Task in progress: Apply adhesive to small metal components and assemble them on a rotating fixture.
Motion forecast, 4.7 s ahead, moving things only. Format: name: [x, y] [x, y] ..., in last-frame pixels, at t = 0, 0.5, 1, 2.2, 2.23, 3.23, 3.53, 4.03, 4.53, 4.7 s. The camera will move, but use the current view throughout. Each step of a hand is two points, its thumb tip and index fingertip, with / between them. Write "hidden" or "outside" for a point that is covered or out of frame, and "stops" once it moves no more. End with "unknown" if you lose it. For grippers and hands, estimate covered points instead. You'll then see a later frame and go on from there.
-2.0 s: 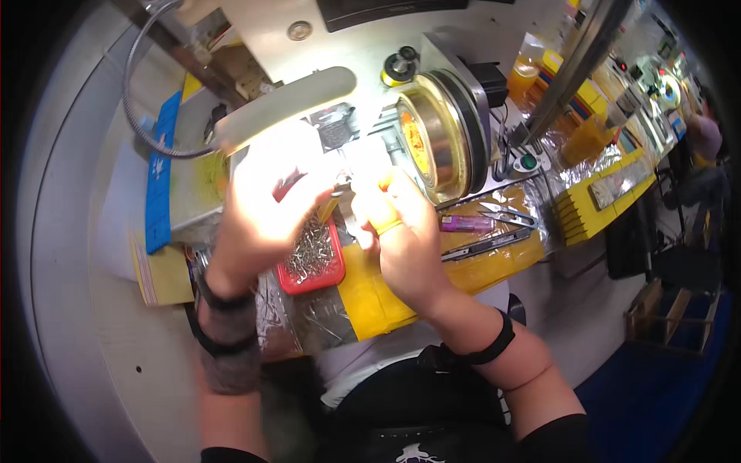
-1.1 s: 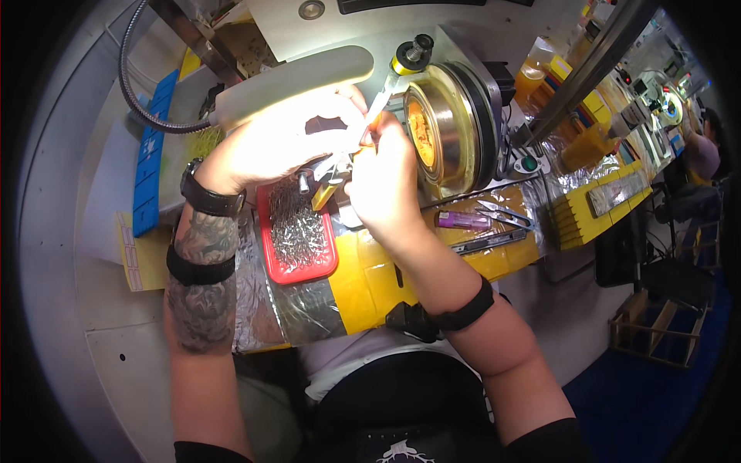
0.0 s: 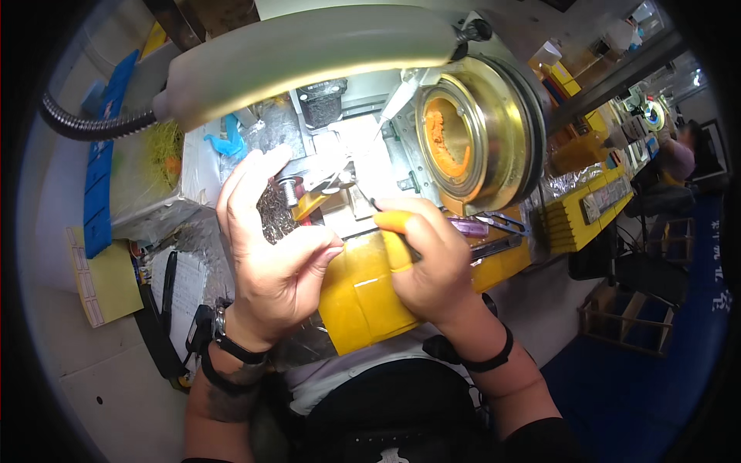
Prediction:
blue-handled thread snips: [500, 222] [500, 222] [500, 222] [500, 222] [500, 222] [533, 197] [535, 194] stops
thin black-handled pick tool: [384, 212] [404, 231] [406, 237] [400, 255] stops
left hand: [335, 244]/[323, 231] [330, 238]/[322, 229] [328, 236]/[323, 228] [317, 235]/[316, 232] [319, 234]/[318, 231] [255, 178]/[253, 181] [267, 188]/[266, 189] [274, 201]/[279, 172] [302, 183]/[302, 157] [294, 185]/[293, 175]
right hand: [402, 241]/[382, 215] [412, 244]/[403, 222] [413, 256]/[397, 228] [524, 228]/[538, 182] [526, 223]/[540, 178] [532, 204]/[535, 203] stops

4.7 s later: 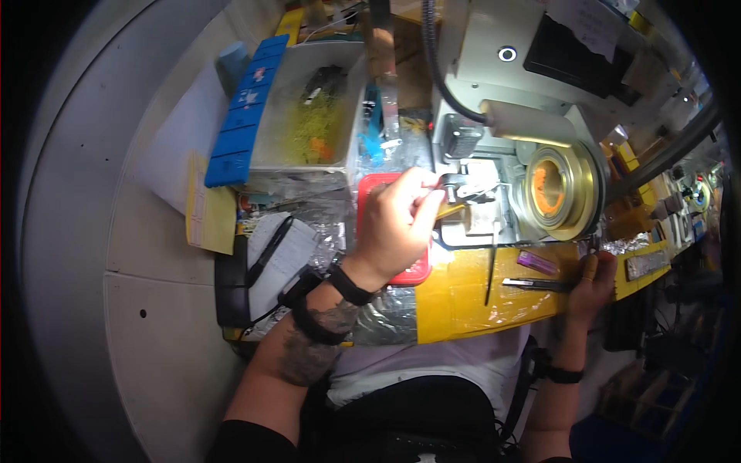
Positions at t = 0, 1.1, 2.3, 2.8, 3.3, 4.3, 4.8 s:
blue-handled thread snips: [594, 247] [589, 247] [589, 247] [599, 258] [525, 254] [514, 219] [516, 222]
left hand: [433, 195]/[433, 188] [427, 193]/[425, 198] [424, 195]/[424, 198] [414, 188]/[413, 193] [441, 165]/[448, 123] [464, 165]/[471, 158] [447, 151]/[464, 151]
right hand: [588, 257]/[589, 256] [587, 255]/[590, 255] [587, 255]/[589, 255] [585, 260]/[595, 254] [537, 243]/[484, 247] [506, 200]/[497, 223] [500, 198]/[501, 220]

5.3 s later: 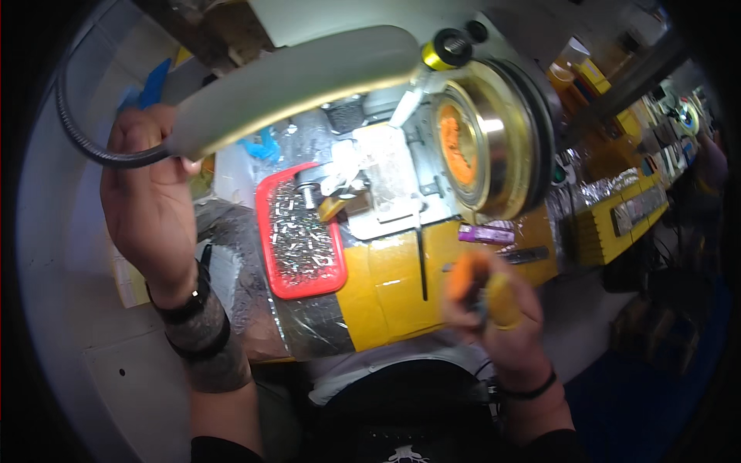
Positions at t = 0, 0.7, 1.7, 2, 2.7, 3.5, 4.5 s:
blue-handled thread snips: [480, 299] [529, 227] stops
metal clamp with yellow lever: [333, 206] [333, 206] [333, 206] [333, 206] [340, 193] hidden hidden
left hand: [142, 127]/[179, 103] [150, 93]/[145, 98] [147, 115]/[148, 118] [313, 186]/[290, 149] [315, 185]/[344, 134] [381, 208]/[369, 188] [386, 205]/[392, 200]
right hand: [507, 258]/[455, 285] [522, 242]/[526, 221] [377, 271]/[381, 256] [392, 183]/[391, 172] [399, 151]/[388, 160] [416, 194]/[407, 203] [667, 150]/[669, 142]

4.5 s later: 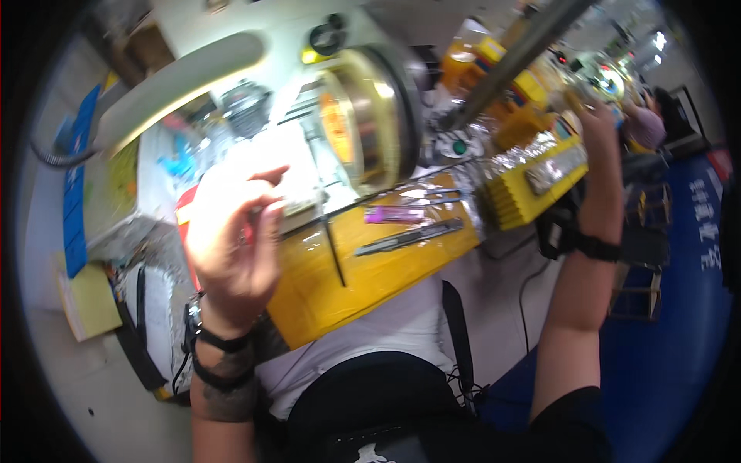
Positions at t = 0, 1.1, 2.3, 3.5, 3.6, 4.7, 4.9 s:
black utility knife: [411, 237] [411, 237] [411, 237] [379, 251] [377, 249] [410, 271] [447, 245]
right hand: [582, 105]/[584, 97] [373, 128]/[376, 41] [473, 226]/[471, 205] [369, 257]/[380, 254] [366, 256]/[375, 253] [409, 295]/[428, 282] [452, 253]/[458, 232]

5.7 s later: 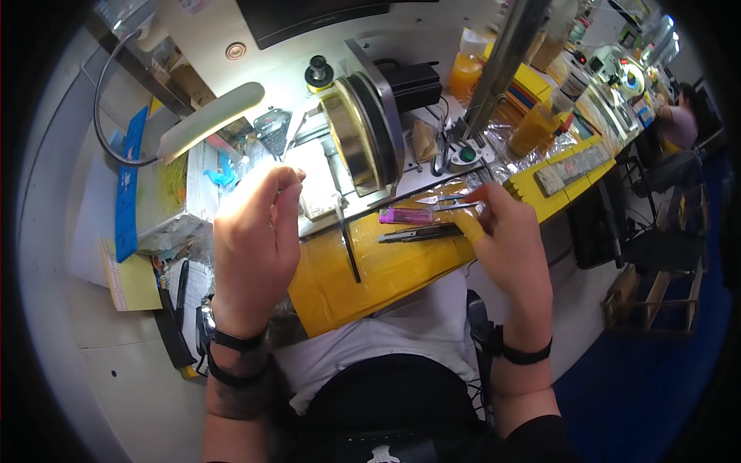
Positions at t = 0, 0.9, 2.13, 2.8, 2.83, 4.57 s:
left hand: [294, 189]/[294, 186] [311, 149]/[316, 145] [531, 200]/[571, 109] [531, 191]/[568, 111] [530, 190]/[566, 110] [507, 294]/[539, 267]
right hand: [463, 218]/[474, 204] [366, 139]/[354, 131] unknown

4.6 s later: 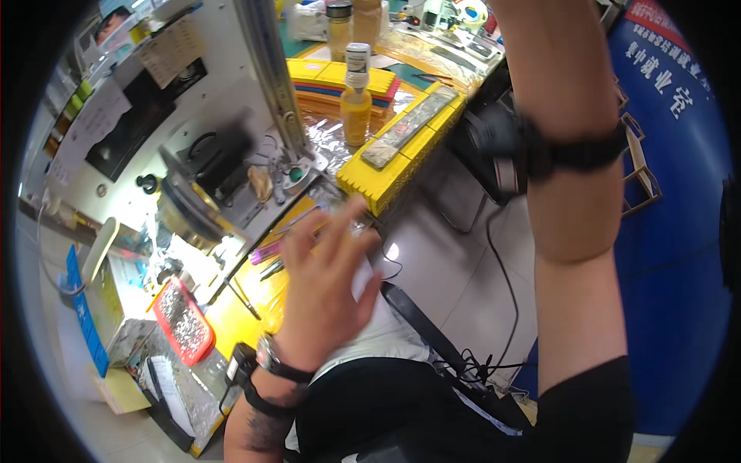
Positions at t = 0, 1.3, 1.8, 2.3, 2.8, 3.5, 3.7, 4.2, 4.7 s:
left hand: [360, 276]/[366, 239] [375, 237]/[369, 186] [227, 356]/[211, 341] [151, 305]/[152, 306] [120, 287]/[120, 293] [185, 341]/[174, 324] [187, 341]/[176, 324] [184, 335]/[177, 331] [180, 335]/[174, 331]
right hand: outside [453, 117]/[461, 122] [215, 322]/[208, 314] [169, 280]/[172, 283] [237, 317]/[235, 308] [286, 247]/[291, 245] [289, 244]/[294, 242] [249, 291]/[250, 286] [228, 350]/[227, 345]

